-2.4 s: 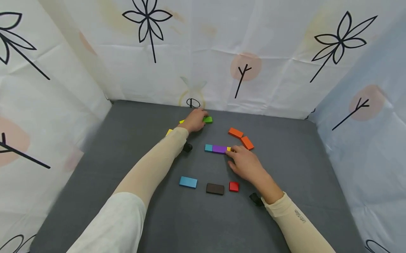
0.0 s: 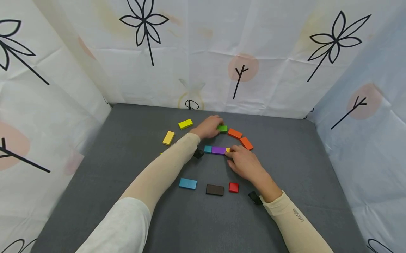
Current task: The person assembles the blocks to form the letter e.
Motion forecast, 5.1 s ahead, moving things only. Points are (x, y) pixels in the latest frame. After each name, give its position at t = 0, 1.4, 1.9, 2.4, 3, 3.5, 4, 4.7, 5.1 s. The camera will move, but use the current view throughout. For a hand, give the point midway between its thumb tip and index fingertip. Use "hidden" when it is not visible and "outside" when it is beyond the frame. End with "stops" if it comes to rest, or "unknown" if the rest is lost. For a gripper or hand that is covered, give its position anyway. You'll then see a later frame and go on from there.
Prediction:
bright yellow rectangular block: (185, 124) (185, 124) (185, 124) (185, 124) (185, 125) (186, 125) (186, 124) (195, 126) (201, 128)
left hand: (221, 128) (222, 130) (213, 124) (194, 119) (186, 122) (186, 123) (187, 123) (196, 125) (202, 127)

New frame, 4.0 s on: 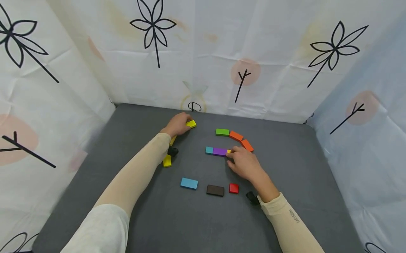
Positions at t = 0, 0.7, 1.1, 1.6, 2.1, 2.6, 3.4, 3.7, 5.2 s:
bright yellow rectangular block: (190, 124) (200, 126) (205, 128) (209, 130) (210, 131) stops
left hand: (189, 124) (199, 126) (205, 128) (208, 130) (210, 132) stops

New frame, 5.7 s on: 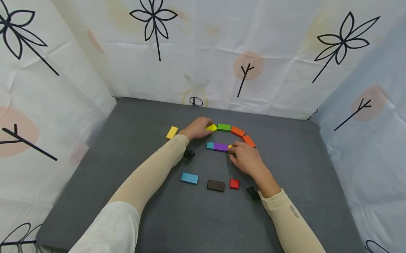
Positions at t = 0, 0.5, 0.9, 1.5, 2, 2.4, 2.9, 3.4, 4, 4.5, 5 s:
pale yellow rectangular block: (172, 133) (172, 133) (172, 133) (172, 133) (172, 133) (173, 133) (174, 133) (182, 135) (194, 137) (200, 138) (202, 140)
left hand: (212, 129) (203, 123) (182, 122) (171, 130) (171, 133) (171, 133) (174, 134) (181, 136) (194, 138) (199, 139) (202, 141)

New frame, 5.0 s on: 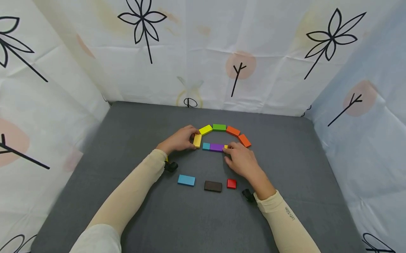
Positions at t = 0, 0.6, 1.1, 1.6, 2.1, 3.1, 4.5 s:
left hand: (197, 142) (197, 142) (198, 142) (199, 142) (199, 141) (169, 143) (163, 157)

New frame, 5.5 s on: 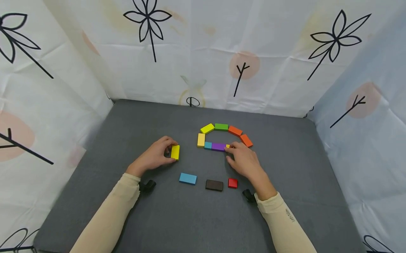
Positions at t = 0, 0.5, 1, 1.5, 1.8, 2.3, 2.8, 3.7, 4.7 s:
bright yellow rectangular block: (175, 153) (182, 152) (189, 152) (196, 151) (198, 151) stops
left hand: (175, 154) (182, 154) (190, 153) (196, 152) (199, 152) (201, 153) (201, 153) (201, 153) (192, 156)
right hand: (225, 154) (224, 154) (225, 154) (225, 154) (225, 154) (225, 154) (225, 154) (225, 153) (205, 168)

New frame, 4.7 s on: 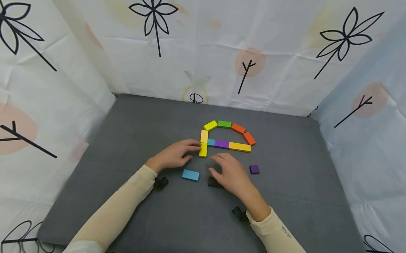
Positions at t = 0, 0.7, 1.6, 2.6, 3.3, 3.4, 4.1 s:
light blue rectangular block: (190, 175) (190, 174) (202, 167) (208, 164) stops
right hand: (209, 165) (190, 177) (201, 170) (207, 168) (206, 168) (207, 168) (208, 165)

